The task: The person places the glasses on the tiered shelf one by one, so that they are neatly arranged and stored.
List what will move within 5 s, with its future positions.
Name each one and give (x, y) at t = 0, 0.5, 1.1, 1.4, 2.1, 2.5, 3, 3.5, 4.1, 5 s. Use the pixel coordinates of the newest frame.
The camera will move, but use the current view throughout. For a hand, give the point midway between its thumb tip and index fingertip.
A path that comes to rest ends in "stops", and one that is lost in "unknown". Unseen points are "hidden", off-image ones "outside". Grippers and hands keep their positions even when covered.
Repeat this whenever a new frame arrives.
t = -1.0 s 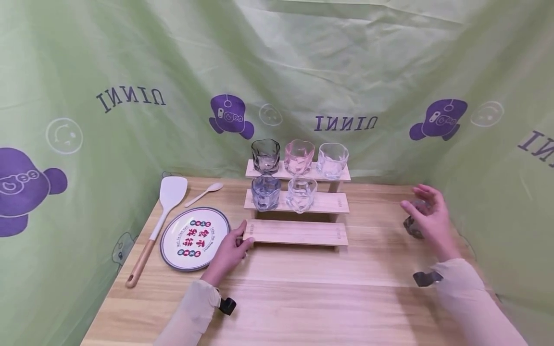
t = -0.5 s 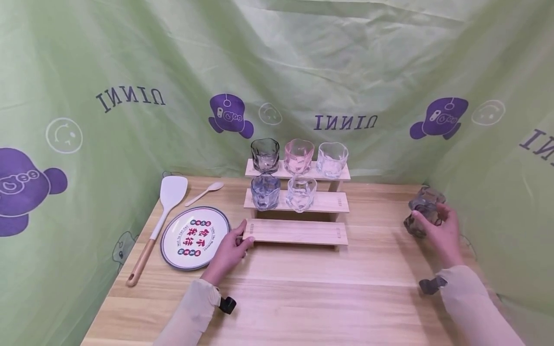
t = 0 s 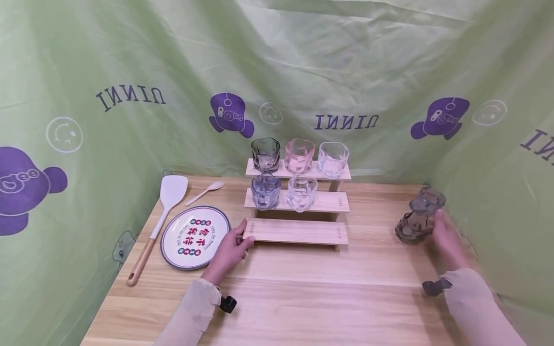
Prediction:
smoky dark glass: (414, 227) (405, 229) (404, 231) (404, 232) (400, 230) (368, 203) (340, 195) stops
right hand: (445, 218) (410, 217) (411, 222) (407, 224) (403, 222) (368, 197) (339, 190) (344, 194) (352, 191) (437, 195)

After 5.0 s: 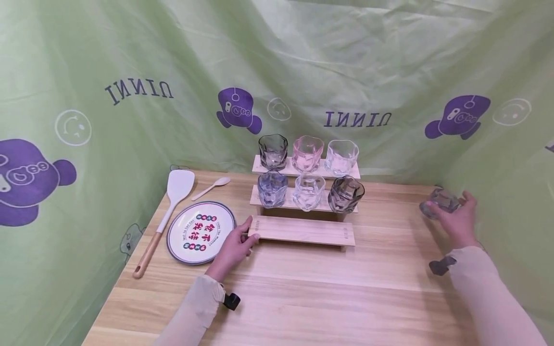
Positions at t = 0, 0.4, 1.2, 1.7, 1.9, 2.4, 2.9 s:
blue-gray glass: (439, 204) (431, 204) (422, 216) (423, 220) (423, 223) (417, 231) (362, 242)
right hand: (452, 197) (447, 199) (425, 203) (427, 211) (428, 213) (421, 225) (358, 236)

